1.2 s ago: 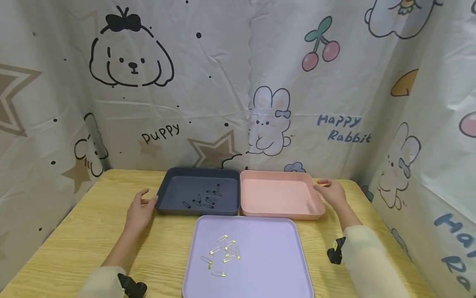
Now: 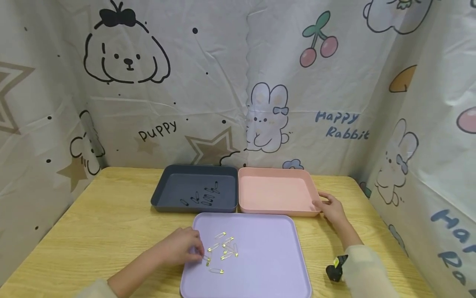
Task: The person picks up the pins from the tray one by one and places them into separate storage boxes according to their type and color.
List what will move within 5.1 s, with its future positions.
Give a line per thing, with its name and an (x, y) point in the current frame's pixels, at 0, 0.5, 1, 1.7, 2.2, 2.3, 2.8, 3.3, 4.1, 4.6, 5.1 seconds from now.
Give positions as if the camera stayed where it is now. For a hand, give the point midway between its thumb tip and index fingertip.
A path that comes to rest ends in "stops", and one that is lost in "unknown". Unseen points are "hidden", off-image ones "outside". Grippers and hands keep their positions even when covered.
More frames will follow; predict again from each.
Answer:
gold safety pin: (220, 235) (220, 235) (220, 235) (220, 235) (220, 235) (220, 235) (220, 235) (220, 235) (228, 229) (241, 198) (250, 186)
gold safety pin: (205, 258) (206, 257) (207, 256) (208, 249) (210, 244) (210, 245) (210, 244) (210, 244) hidden hidden hidden
gold safety pin: (208, 262) (208, 262) (208, 262) (209, 256) (211, 249) stops
left hand: (203, 254) (206, 255) (205, 253) (204, 247) (204, 241) (204, 241) (207, 241) (213, 235) (223, 227) (238, 199) (247, 188)

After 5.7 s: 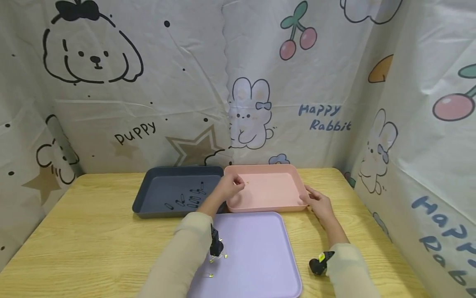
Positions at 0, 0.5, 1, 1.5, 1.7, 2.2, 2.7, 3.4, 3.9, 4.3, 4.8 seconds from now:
gold safety pin: (246, 183) (243, 194) stops
gold safety pin: (198, 252) (198, 252) (198, 252) (198, 252) (198, 252) (198, 252) (198, 250) (204, 226) (219, 203) (230, 186) (238, 180)
left hand: (242, 185) (243, 183) (236, 193) (213, 225) (201, 239) (199, 246) (199, 243) (205, 222) (217, 200) (229, 184) (237, 178)

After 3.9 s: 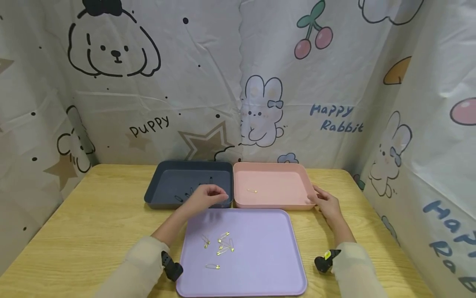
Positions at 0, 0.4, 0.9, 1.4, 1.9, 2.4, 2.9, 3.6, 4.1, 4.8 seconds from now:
gold safety pin: (228, 198) (239, 182) (247, 176) (245, 185) stops
gold safety pin: (206, 240) (206, 240) (206, 240) (206, 240) (206, 240) (206, 240) (205, 239) (207, 238) (216, 223) (235, 201)
left hand: (227, 195) (238, 181) (246, 174) (246, 176) (241, 180) (226, 200) (203, 231) (201, 234) (209, 222) (228, 201)

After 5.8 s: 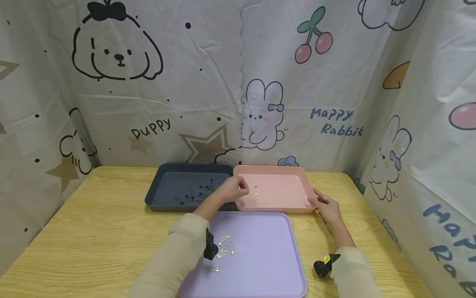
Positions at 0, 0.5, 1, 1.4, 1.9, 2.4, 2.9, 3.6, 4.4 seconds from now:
gold safety pin: (253, 187) (259, 188) (259, 190) (260, 191) (258, 195) (255, 193) stops
left hand: (246, 190) (252, 191) (253, 192) (253, 193) (253, 192) (254, 189) (243, 199) (214, 224) (206, 237)

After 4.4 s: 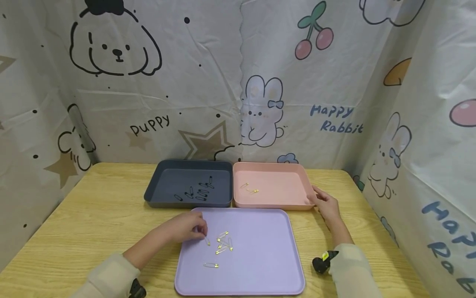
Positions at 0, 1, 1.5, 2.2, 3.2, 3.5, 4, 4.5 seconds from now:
gold safety pin: (207, 240) (215, 219) (223, 205) (237, 194) (249, 178) (253, 176) (255, 178) (253, 180)
left hand: (205, 234) (208, 218) (217, 208) (230, 194) (242, 180) (246, 179) (248, 181) (248, 184)

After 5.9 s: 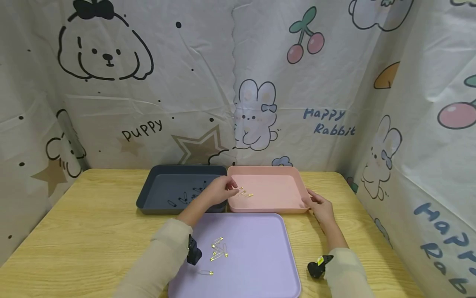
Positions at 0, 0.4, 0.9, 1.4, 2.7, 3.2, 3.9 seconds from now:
gold safety pin: (206, 272) (206, 272) (206, 272) (207, 272) (222, 241) (237, 206) (252, 191)
left hand: (237, 189) (230, 200) (215, 234) (205, 265) (216, 237) (231, 205) (245, 192)

